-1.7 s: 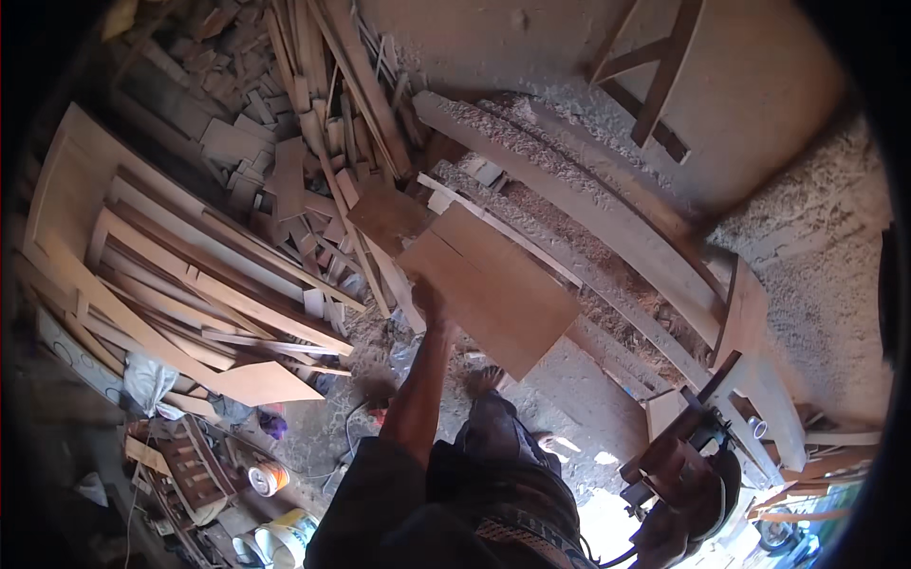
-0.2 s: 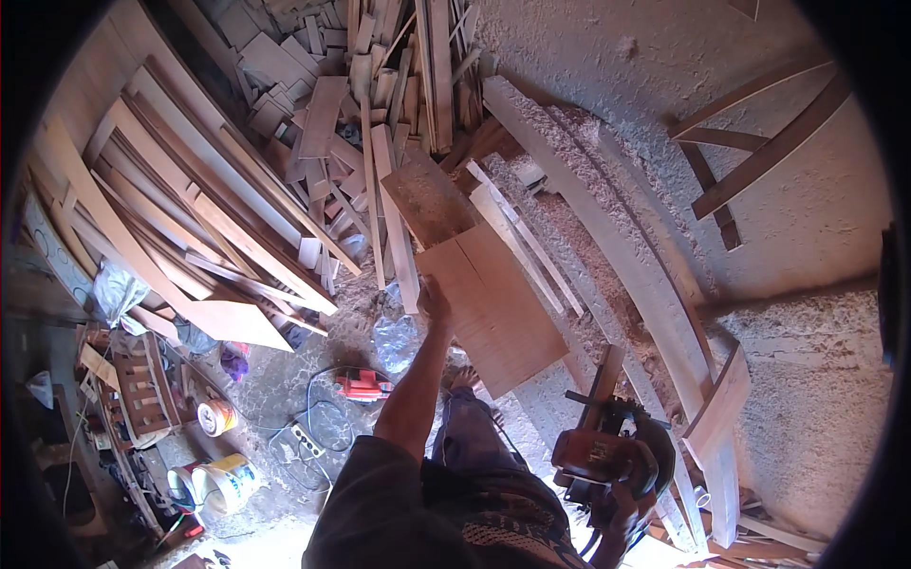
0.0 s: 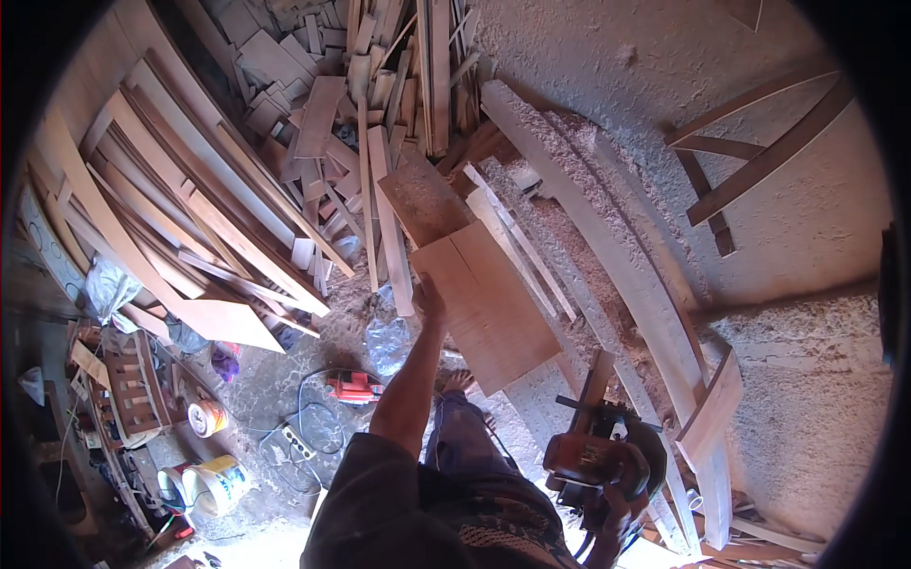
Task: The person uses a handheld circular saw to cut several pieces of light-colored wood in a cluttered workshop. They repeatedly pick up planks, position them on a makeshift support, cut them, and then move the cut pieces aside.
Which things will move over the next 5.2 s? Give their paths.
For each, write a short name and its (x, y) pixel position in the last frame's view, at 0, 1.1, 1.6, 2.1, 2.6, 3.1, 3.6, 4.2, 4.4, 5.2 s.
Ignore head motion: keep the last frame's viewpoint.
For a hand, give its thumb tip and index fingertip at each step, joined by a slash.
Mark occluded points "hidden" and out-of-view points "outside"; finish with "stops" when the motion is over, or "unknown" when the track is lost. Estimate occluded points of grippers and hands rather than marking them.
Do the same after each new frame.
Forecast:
red handheld circular saw: (605, 458) (585, 464) (535, 436) (529, 422) (525, 413) (510, 397) (496, 380) (482, 356) (479, 344) (448, 299)
light wooden board: (484, 304) (485, 306) (494, 308) (488, 298) (482, 295) (476, 287) (476, 287) (467, 279) stops
left hand: (423, 271)/(436, 280) (501, 357)/(493, 361) (447, 342)/(482, 302) (454, 338)/(481, 302) (441, 349)/(480, 303) (454, 319)/(476, 293) (426, 312)/(449, 273) (407, 316)/(387, 299) (415, 368)/(431, 375) (394, 323)/(411, 323)
right hand: (608, 480)/(612, 471) (580, 504)/(594, 480) (539, 476)/(547, 450) (533, 456)/(543, 427) (527, 451)/(534, 420) (515, 436)/(521, 403) (499, 416)/(505, 387) (482, 391)/(490, 360) (477, 382)/(485, 352) (442, 331)/(451, 306)

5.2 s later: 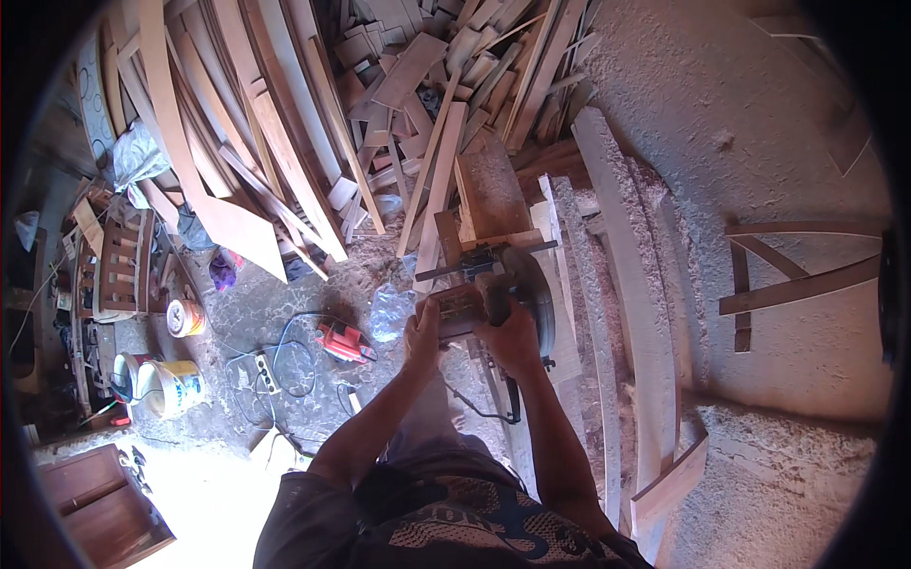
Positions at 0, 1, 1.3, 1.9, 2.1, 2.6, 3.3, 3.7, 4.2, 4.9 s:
red handheld circular saw: (488, 296) (473, 248) (469, 235) (497, 295) (540, 364) (584, 486) (562, 470) (558, 471) (554, 481) outside
light wooden board: (510, 242) (510, 242) (510, 242) (510, 242) (510, 242) (510, 242) (488, 332) (521, 307) (533, 301) (570, 446)
light wooden plank: hidden hidden hidden hidden hidden hidden (541, 301) (541, 301) (535, 309) (547, 440)
left hand: (427, 299)/(439, 304) (414, 250)/(425, 254) (411, 237)/(422, 246) (427, 310)/(429, 300) (430, 329)/(452, 337) (477, 300)/(478, 312) (444, 301)/(455, 302) (486, 268)/(507, 289) (500, 264)/(524, 292) (557, 403)/(555, 421)
right hand: (478, 325)/(491, 304) (467, 268)/(473, 254) (464, 254)/(471, 244) (493, 346)/(509, 318) (532, 418)/(552, 389) (567, 522)/(584, 502) (545, 499)/(565, 483) (538, 502)/(557, 487) (533, 508)/(558, 492) outside

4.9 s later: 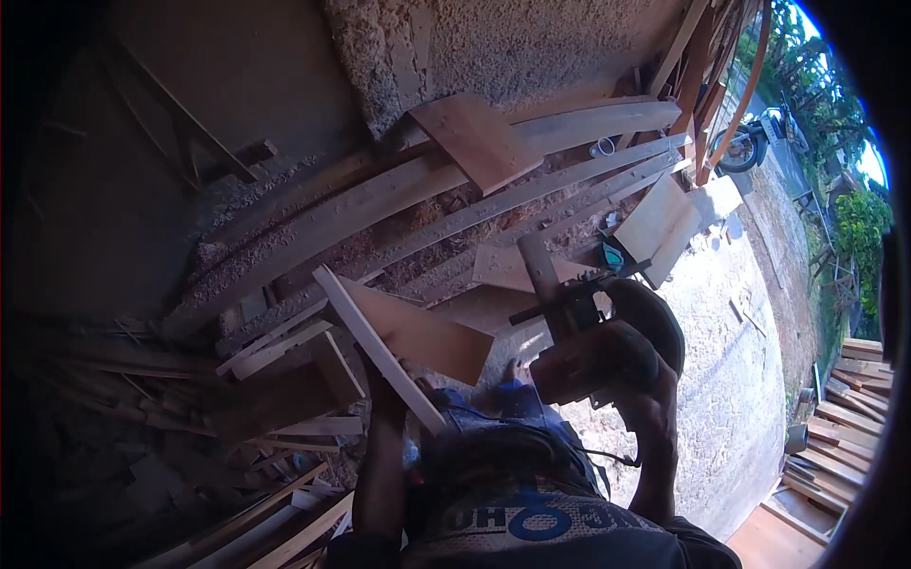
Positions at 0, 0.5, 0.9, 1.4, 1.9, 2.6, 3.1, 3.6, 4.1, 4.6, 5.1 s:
red handheld circular saw: (608, 346) (701, 373) (694, 387) (674, 402) (673, 409) (651, 437) (646, 442) (687, 394) (639, 329) (452, 351) (446, 360)
light wooden board: (380, 349) (423, 324) (459, 320) (507, 285) (558, 281) (548, 271) stops
light wooden plank: (420, 333) (453, 325) (485, 319) stops
wide wooden board with reddish streak: (658, 228) (658, 228) (658, 228) (658, 228) (658, 228) (650, 231) (679, 210) (646, 129) (321, 337) (323, 399) (312, 393)
left hand: (365, 350)/(388, 340) (429, 321)/(434, 321) (477, 316)/(474, 319) (497, 270)/(486, 278) (555, 279)/(549, 258) (622, 218)/(614, 213) (657, 194)/(649, 193) (579, 133)/(572, 137) (303, 374)/(317, 361) (330, 430)/(348, 416) (325, 422)/(339, 406)
right hand: (619, 380)/(622, 345) (707, 394)/(715, 362) (703, 406)/(710, 381) (679, 413)/(687, 394) (679, 418)/(683, 403) (655, 449)/(658, 437) (648, 452)/(653, 440) (687, 410)/(698, 389) (643, 358)/(656, 319) (510, 367)/(485, 311) (482, 370)/(455, 333)

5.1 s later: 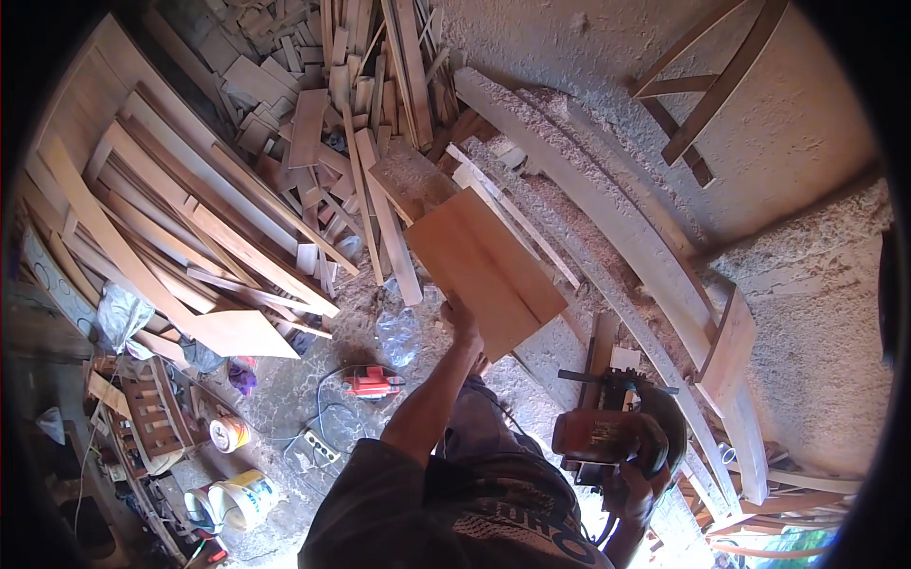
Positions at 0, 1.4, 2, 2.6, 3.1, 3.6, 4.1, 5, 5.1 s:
red handheld circular saw: (621, 430) (539, 399) (533, 392) (523, 384) (523, 377) (507, 362) (494, 346) (477, 317) (476, 313)
wide wooden board with reddish streak: (484, 272) (481, 275) (472, 274) (456, 275) (454, 272) (443, 269) (443, 260) (365, 191) (365, 191)
left hand: (447, 288)/(464, 295) (448, 289)/(465, 259) (457, 315)/(481, 277) (452, 310)/(478, 274) (451, 311)/(478, 275) (450, 284)/(468, 265) (429, 276)/(444, 249) (419, 339)/(435, 352) (424, 336)/(433, 349)
right hand: (630, 465)/(642, 428) (549, 439)/(553, 406) (535, 423)/(542, 395) (526, 418)/(535, 391) (528, 413)/(535, 393) (517, 398)/(524, 375) (498, 382)/(504, 357) (473, 353)/(479, 324) (471, 349)/(476, 320)

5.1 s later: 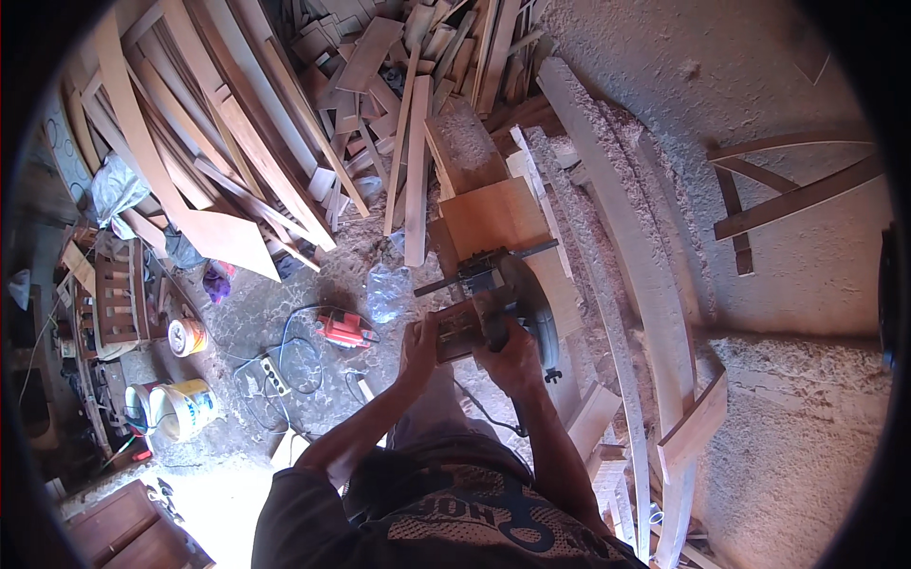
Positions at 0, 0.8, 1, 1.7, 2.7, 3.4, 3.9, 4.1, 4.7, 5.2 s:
red handheld circular saw: (491, 310) (472, 262) (467, 250) (452, 212) (461, 222) (625, 434) (601, 490) (592, 518) outside outside
wide wooden board with reddish streak: (505, 242) (505, 242) (505, 242) (505, 242) (505, 242) (518, 257) (528, 261) (534, 268) (543, 310) (531, 362)
left hand: (429, 314)/(432, 328) (410, 262)/(412, 277) (402, 253)/(408, 268) (390, 217)/(396, 232) (373, 248)/(388, 245) (498, 256)/(477, 255) (501, 245)/(476, 246) (511, 247)/(492, 248) (525, 271)/(529, 268) (533, 315)/(526, 305)
right hand: (477, 348)/(491, 319) (459, 288)/(471, 269) (456, 275)/(466, 253) (442, 231)/(455, 215) (462, 256)/(475, 232) (611, 494)/(635, 465) (576, 548)/(604, 525) (561, 567)/(587, 548) outside outside

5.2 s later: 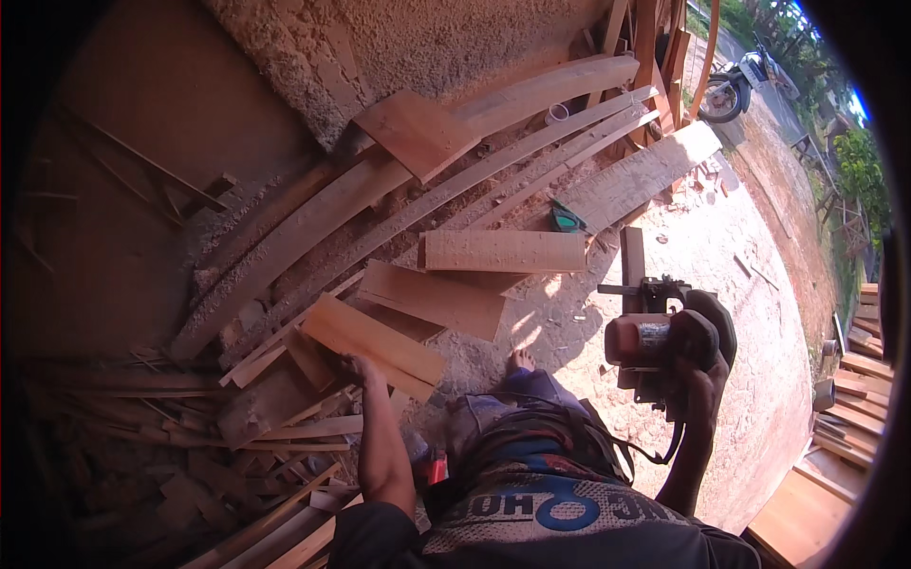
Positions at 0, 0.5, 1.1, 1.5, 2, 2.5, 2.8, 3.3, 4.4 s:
red handheld circular saw: (666, 336) (653, 381) (636, 415) (640, 417) (647, 409) (650, 388) (649, 392) (653, 385) (633, 357)
light wooden board: (505, 250) (505, 250) (505, 244) (606, 180) (633, 181) (644, 176) (644, 176) hidden hidden
light wooden plank: hidden hidden hidden hidden hidden (488, 264) (576, 201) (612, 183) (618, 179)
left hand: (333, 353)/(334, 354) (406, 295)/(376, 287) (479, 260)/(488, 215) (594, 205)/(589, 164) (614, 207)/(606, 179) (475, 280)/(489, 231) (570, 216)/(588, 170) (620, 215)/(616, 186) (383, 374)/(400, 371)
right hand: (677, 361)/(680, 328) (671, 381)/(672, 370) (649, 417)/(650, 413) (655, 420)/(657, 417) (663, 416)/(661, 413) (668, 390)/(666, 388) (663, 397)/(665, 391) (667, 390)/(667, 385) (644, 369)/(647, 364)

